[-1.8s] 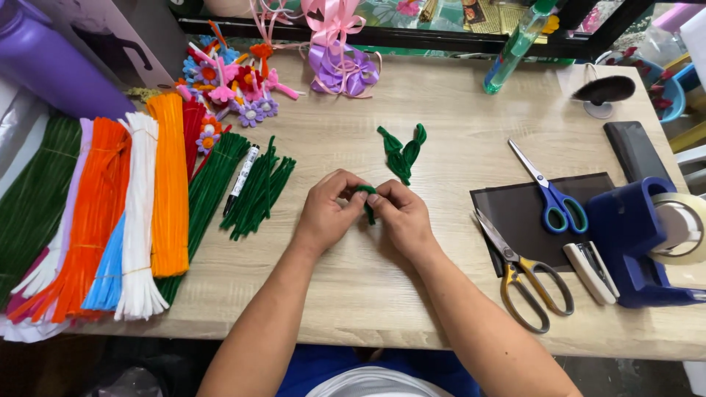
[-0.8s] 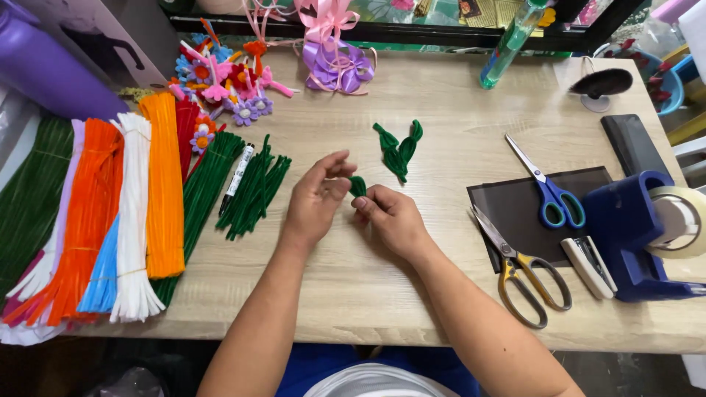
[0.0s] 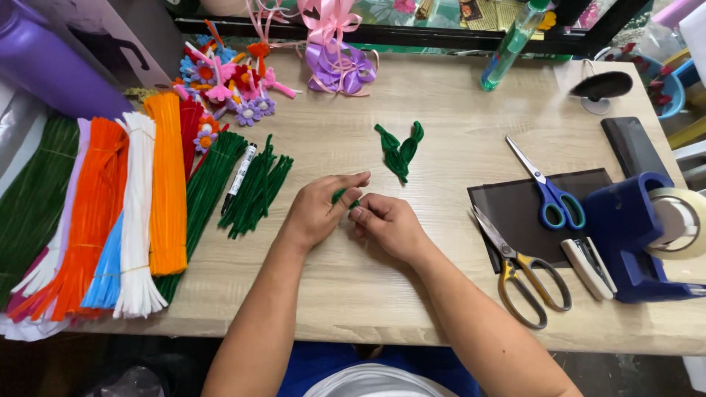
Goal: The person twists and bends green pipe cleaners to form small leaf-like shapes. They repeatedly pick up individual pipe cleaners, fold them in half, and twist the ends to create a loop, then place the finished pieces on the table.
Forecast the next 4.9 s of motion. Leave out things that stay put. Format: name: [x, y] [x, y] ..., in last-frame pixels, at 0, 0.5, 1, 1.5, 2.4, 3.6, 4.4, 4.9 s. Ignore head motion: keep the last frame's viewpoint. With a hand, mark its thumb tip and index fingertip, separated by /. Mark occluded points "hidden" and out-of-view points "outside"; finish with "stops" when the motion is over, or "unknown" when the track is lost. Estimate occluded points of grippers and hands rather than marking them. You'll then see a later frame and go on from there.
green pipe cleaner leaf: [345, 200] [344, 199] [404, 161] [408, 157] [411, 152] stops
green pipe cleaner: hidden hidden hidden hidden hidden [339, 180] [375, 189] [369, 184]
left hand: [361, 190]/[371, 176] [356, 186]/[363, 169] [347, 177]/[333, 146] [391, 216]/[389, 184] [379, 198]/[369, 168] [321, 221]/[321, 217] [343, 211]/[343, 209] [330, 196]/[335, 197]
right hand: [355, 211]/[354, 221] [356, 206]/[353, 215] [411, 170]/[412, 171] [416, 169]/[424, 163] [439, 163]/[435, 157] [377, 190]/[368, 180] [409, 168]/[411, 164] [411, 175]/[416, 171]

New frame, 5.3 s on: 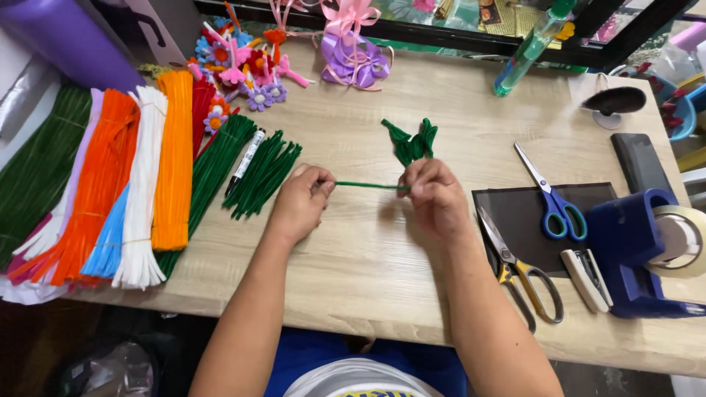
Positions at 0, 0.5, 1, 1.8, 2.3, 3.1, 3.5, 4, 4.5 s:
green pipe cleaner: [370, 185] [378, 183] [384, 198] [385, 201] [368, 173] [362, 165] [361, 163] [355, 167] [227, 146]
left hand: [331, 183]/[333, 184] [340, 195]/[338, 192] [364, 161]/[366, 162] [377, 175]/[378, 174] [353, 157]/[357, 159] [342, 155]/[344, 157] [341, 156]/[344, 159] [335, 152]/[335, 152] [250, 138]/[244, 136]
right hand: [416, 184]/[421, 181] [423, 166]/[428, 162] [398, 171]/[403, 163] [383, 181]/[386, 173] [377, 186]/[381, 168] [374, 181]/[381, 166] [378, 172]/[378, 166] [380, 180]/[386, 153] [386, 177]/[383, 158]

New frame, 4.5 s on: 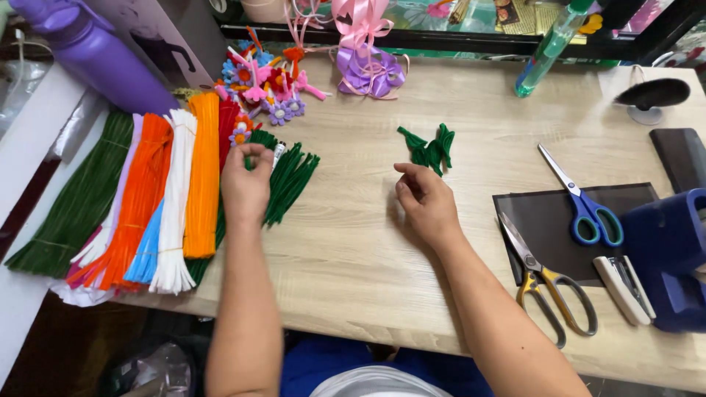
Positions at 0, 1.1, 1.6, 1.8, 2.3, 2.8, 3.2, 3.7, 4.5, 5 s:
green pipe cleaner: [249, 162] [380, 189] [343, 182] [341, 185] [343, 183] [335, 176] [331, 170] [336, 175] [340, 177] [356, 181]
green pipe cleaner: hidden [393, 201] [387, 181] [387, 183] [389, 174] [387, 173] [386, 172] [387, 171] [394, 180] [393, 206]
left hand: [271, 154]/[265, 152] [398, 193]/[398, 196] [362, 185]/[364, 187] [363, 188]/[363, 189] [365, 190]/[366, 187] [358, 176]/[358, 176] [353, 168]/[352, 169] [359, 174]/[359, 177] [363, 177]/[361, 180] [382, 185]/[381, 179]
right hand: [401, 187]/[397, 168] [425, 169]/[417, 163] [430, 170]/[416, 169] [429, 172]/[417, 166] [433, 169]/[433, 161] [436, 168]/[437, 163] [436, 170]/[432, 170] [452, 162]/[439, 164] [438, 170]/[431, 165] [404, 191]/[403, 186]

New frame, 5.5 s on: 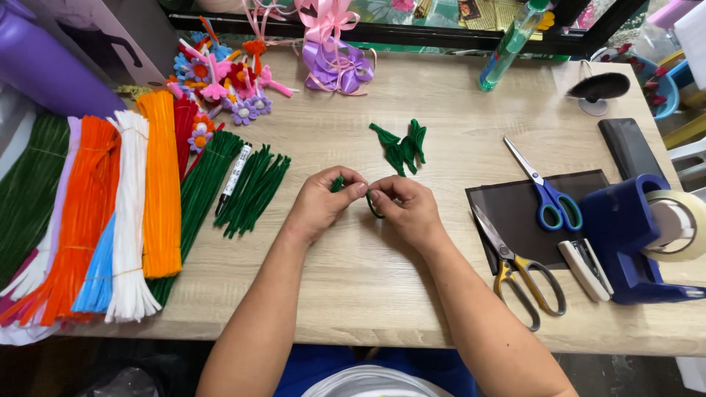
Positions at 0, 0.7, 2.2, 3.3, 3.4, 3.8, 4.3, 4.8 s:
green pipe cleaner: [338, 183] [319, 173] hidden hidden hidden hidden hidden hidden
green pipe cleaner: [374, 208] [358, 177] [237, 181] [227, 161] [281, 156] [358, 184] [354, 185] [350, 183]
green pipe cleaner: hidden hidden hidden [258, 138] [316, 143] [373, 192] [378, 187] [387, 181]
left hand: [368, 186]/[363, 179] [340, 163]/[340, 163] [255, 178]/[244, 178] [252, 163]/[253, 163] [297, 165]/[300, 165] [376, 184]/[377, 190] [372, 192]/[373, 193] [366, 187]/[367, 184]
right hand: [372, 194]/[371, 189] [372, 190]/[372, 176] [379, 179]/[377, 168] [381, 178]/[375, 173] [382, 177]/[376, 171] [409, 167]/[402, 157] [408, 167]/[404, 163] [428, 166]/[425, 167]

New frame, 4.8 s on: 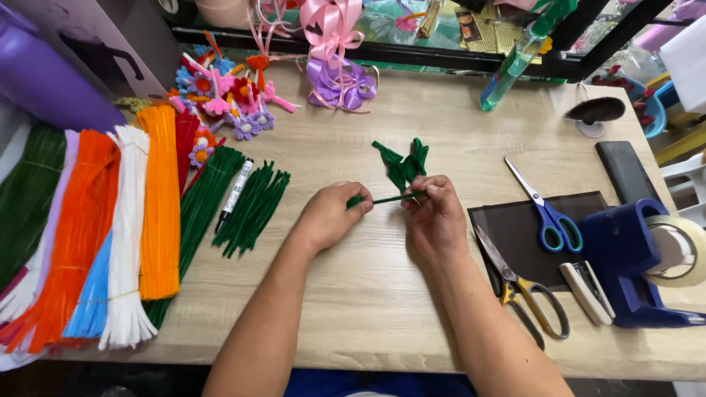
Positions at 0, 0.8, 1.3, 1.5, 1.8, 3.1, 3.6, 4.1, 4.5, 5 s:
green pipe cleaner: [354, 201] [345, 190] [354, 199] [357, 199] [338, 184] [342, 191] [342, 195] [339, 193] [360, 197] [354, 206]
green pipe cleaner: [390, 200] [386, 221] [381, 227] [382, 230] [371, 197] [376, 194] [374, 197] [374, 195] [396, 195] [407, 194]
left hand: [370, 206]/[370, 202] [366, 193]/[366, 185] [379, 204]/[381, 193] [377, 205]/[380, 198] [355, 186]/[360, 180] [351, 193]/[354, 192] [353, 196]/[355, 197] [350, 195]/[354, 194] [374, 198]/[378, 195] [357, 190]/[364, 185]
right hand: [432, 186]/[429, 187] [407, 190]/[407, 184] [380, 206]/[385, 199] [378, 209]/[384, 200] [381, 207]/[385, 191] [391, 205]/[395, 184] [389, 205]/[387, 191] [390, 204]/[392, 184] [397, 193]/[391, 186] [413, 186]/[404, 180]

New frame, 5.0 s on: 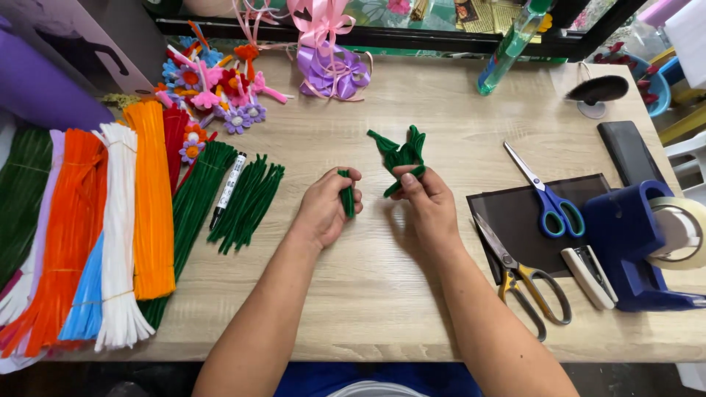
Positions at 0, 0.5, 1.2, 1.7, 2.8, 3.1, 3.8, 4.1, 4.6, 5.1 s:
green pipe cleaner: [344, 196] [352, 204] [342, 177] [334, 173] [310, 168] [311, 167] [339, 197] [351, 197] [381, 187] [393, 186]
green pipe cleaner: [350, 196] [362, 193] [364, 191] [365, 182] [346, 175] [348, 177] [327, 142] [339, 149] [347, 158] [372, 171]
green pipe cleaner: [403, 182] [391, 187] [379, 194] [379, 189] [369, 201] [370, 203] [368, 182] [382, 188] [354, 207] [353, 218]
left hand: [352, 180]/[359, 175] [364, 179]/[366, 171] [365, 176]/[362, 169] [363, 167]/[358, 164] [337, 155]/[329, 151] [340, 159]/[335, 152] [352, 162]/[354, 165] [363, 168]/[369, 167] [360, 186]/[357, 187] [365, 198]/[369, 200]
right hand: [408, 174]/[399, 168] [394, 187]/[385, 175] [372, 197]/[373, 190] [366, 208]/[375, 207] [366, 207]/[365, 212] [370, 207]/[371, 221] [358, 213]/[358, 206] [359, 210]/[363, 200] [388, 187]/[387, 183] [401, 185]/[403, 180]

